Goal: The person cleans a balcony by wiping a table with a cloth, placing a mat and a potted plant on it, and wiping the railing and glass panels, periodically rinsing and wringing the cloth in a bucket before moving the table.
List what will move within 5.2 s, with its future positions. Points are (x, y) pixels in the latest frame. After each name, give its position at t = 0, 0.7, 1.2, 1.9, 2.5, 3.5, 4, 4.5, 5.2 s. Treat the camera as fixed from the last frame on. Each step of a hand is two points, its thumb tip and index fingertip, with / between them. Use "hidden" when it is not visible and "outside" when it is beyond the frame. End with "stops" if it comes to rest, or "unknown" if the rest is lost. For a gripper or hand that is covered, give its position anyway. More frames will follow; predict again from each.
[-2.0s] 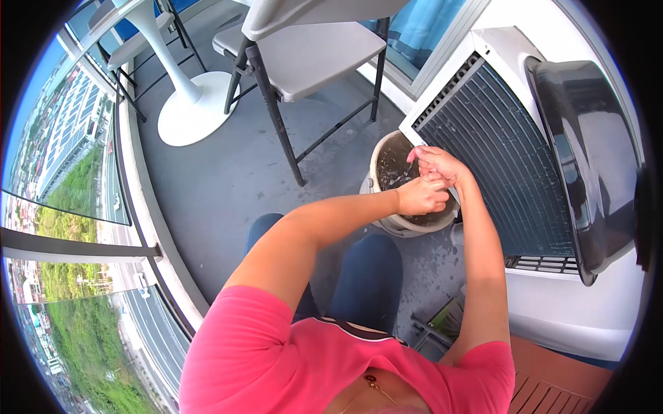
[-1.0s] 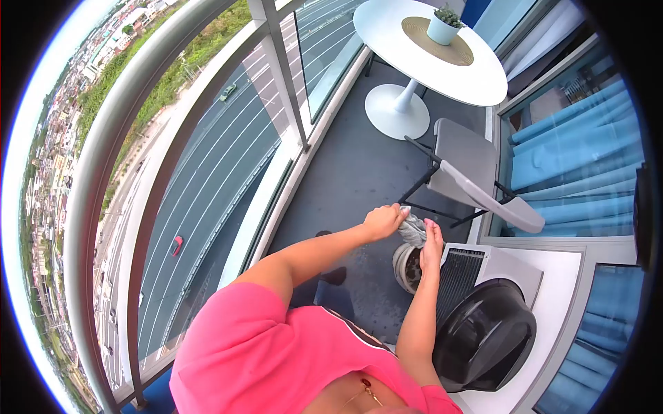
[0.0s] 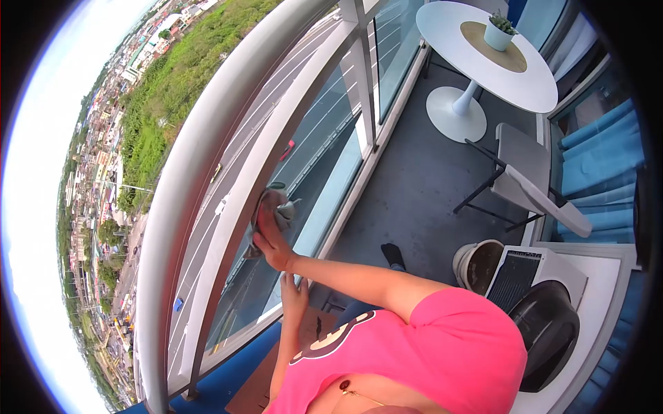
gray striped cleaning cloth: (272, 214) (287, 201) (315, 175) (343, 183) (341, 131) (264, 246) (239, 295) (228, 325) (265, 234)
left hand: (305, 280)/(295, 268) (322, 297)/(314, 292) (313, 318)/(307, 313) (329, 270)/(328, 268) (339, 266)/(335, 260) (285, 301)/(276, 302) (285, 305)/(277, 306) (284, 302)/(273, 306) (286, 296)/(275, 297)
right hand: (253, 230)/(252, 209) (267, 231)/(267, 202) (294, 175)/(305, 161) (342, 169)/(351, 162) (340, 123)/(346, 111) (249, 258)/(239, 260) (228, 307)/(221, 320) (226, 335)/(219, 346) (253, 236)/(246, 231)

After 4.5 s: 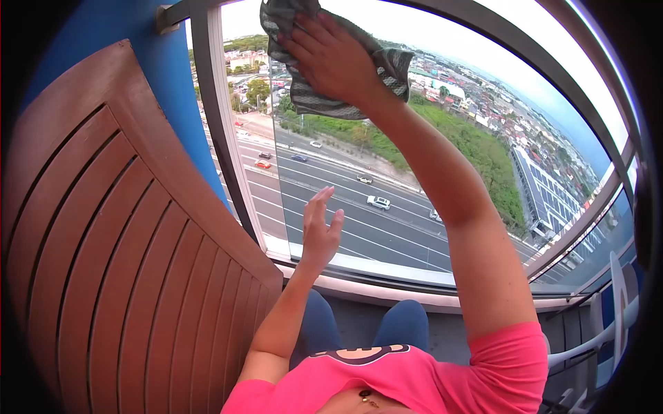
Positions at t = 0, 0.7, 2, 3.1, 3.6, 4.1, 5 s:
gray striped cleaning cloth: (331, 64) (514, 121) (318, 250) (274, 247) (298, 268) (432, 297) (411, 277)
left hand: (337, 212)/(330, 189) (346, 215)/(343, 194) (280, 205)/(272, 192) (273, 148)/(285, 163) (272, 148)/(284, 161) (268, 148)/(279, 161) (257, 153)/(266, 160)
right hand: (304, 61)/(287, 38) (519, 98)/(530, 85) (310, 253)/(299, 241) (268, 251)/(268, 241) (307, 280)/(299, 272) (437, 304)/(430, 298) (424, 270)/(434, 275)

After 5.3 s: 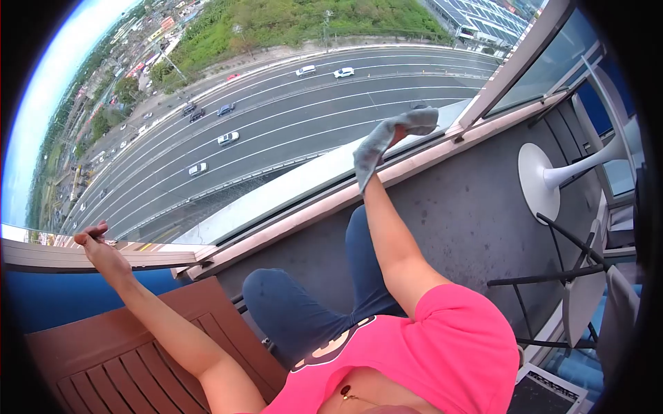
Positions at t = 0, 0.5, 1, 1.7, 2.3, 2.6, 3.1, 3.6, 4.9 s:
gray striped cleaning cloth: (388, 138) (398, 114) (184, 168) (128, 186) hidden (200, 186) (436, 134) (371, 172) (397, 147)
right hand: (368, 130)/(376, 124) (391, 103)/(419, 93) (188, 181)/(191, 170) (134, 197)/(114, 198) unknown

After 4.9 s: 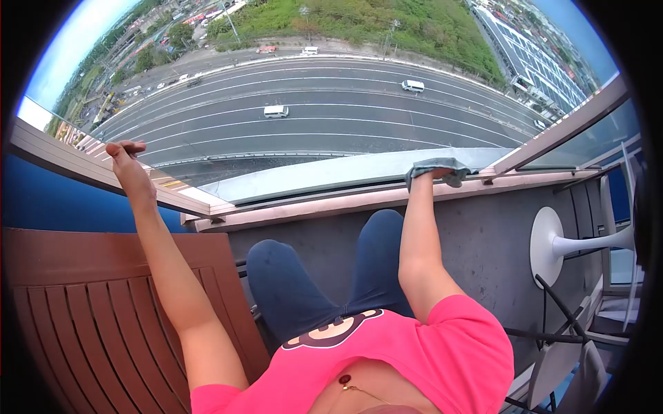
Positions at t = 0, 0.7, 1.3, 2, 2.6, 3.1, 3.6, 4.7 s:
gray striped cleaning cloth: (436, 171) (469, 108) (275, 202) (319, 203) (376, 227) (254, 33) hidden (226, 193)
left hand: (106, 147)/(134, 143) (105, 147)/(136, 144) (180, 183)/(180, 174) (290, 174)/(283, 173) (356, 296)/(365, 260) (116, 183)/(146, 151) (117, 185)/(160, 154) (122, 182)/(163, 160)
right hand: (442, 143)/(454, 143) (466, 87)/(496, 86) (279, 202)/(272, 189) (347, 202)/(351, 171) (421, 169)/(387, 162) (236, 89)/(212, 58) unknown

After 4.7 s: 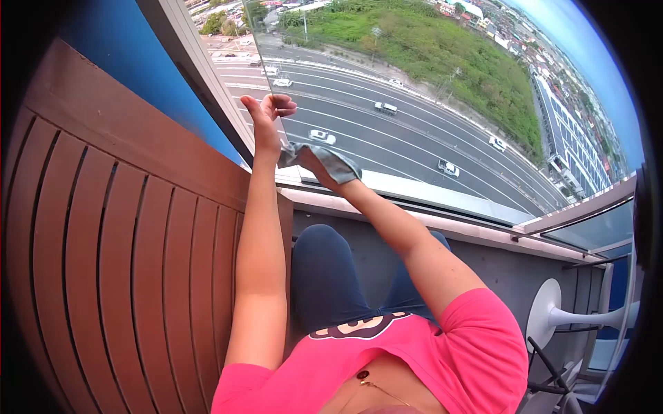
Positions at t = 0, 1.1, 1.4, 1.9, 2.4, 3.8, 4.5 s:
gray striped cleaning cloth: (319, 162) (522, 62) (622, 157) (605, 170) (473, 215) (417, 212) hidden
left hand: (245, 97)/(289, 102) (271, 91)/(280, 104) (272, 91)/(280, 106) (262, 94)/(272, 107) (254, 94)/(263, 101) (252, 93)/(263, 104) (450, 194)/(430, 174)
right hand: (304, 161)/(297, 148) (511, 71)/(519, 59) unknown

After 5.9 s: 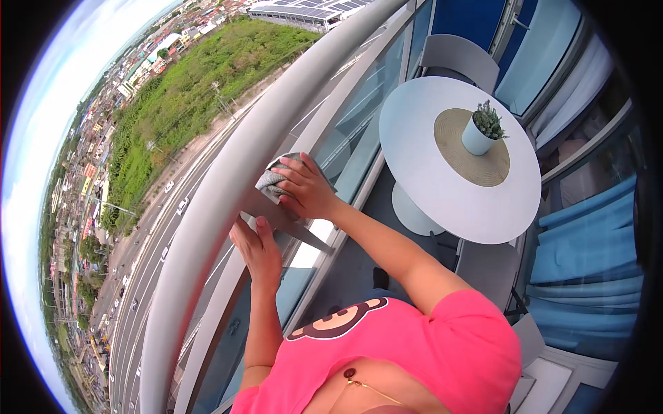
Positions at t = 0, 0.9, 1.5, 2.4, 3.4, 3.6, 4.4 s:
gray striped cleaning cloth: (286, 178) (331, 117) (339, 58) (320, 87) (301, 203) (307, 217) (312, 221)
left hand: (258, 220)/(240, 205) (255, 210)/(242, 204) (257, 210)/(237, 201) (247, 300)/(240, 285) (267, 245)/(265, 231) (271, 235)/(255, 217) (283, 226)/(240, 214)
right hand: (286, 185)/(284, 175) (341, 107)/(336, 104) (302, 51)/(301, 51) (264, 92)/(273, 87) (280, 226)/(282, 202) (297, 232)/(297, 218) (310, 231)/(309, 224)

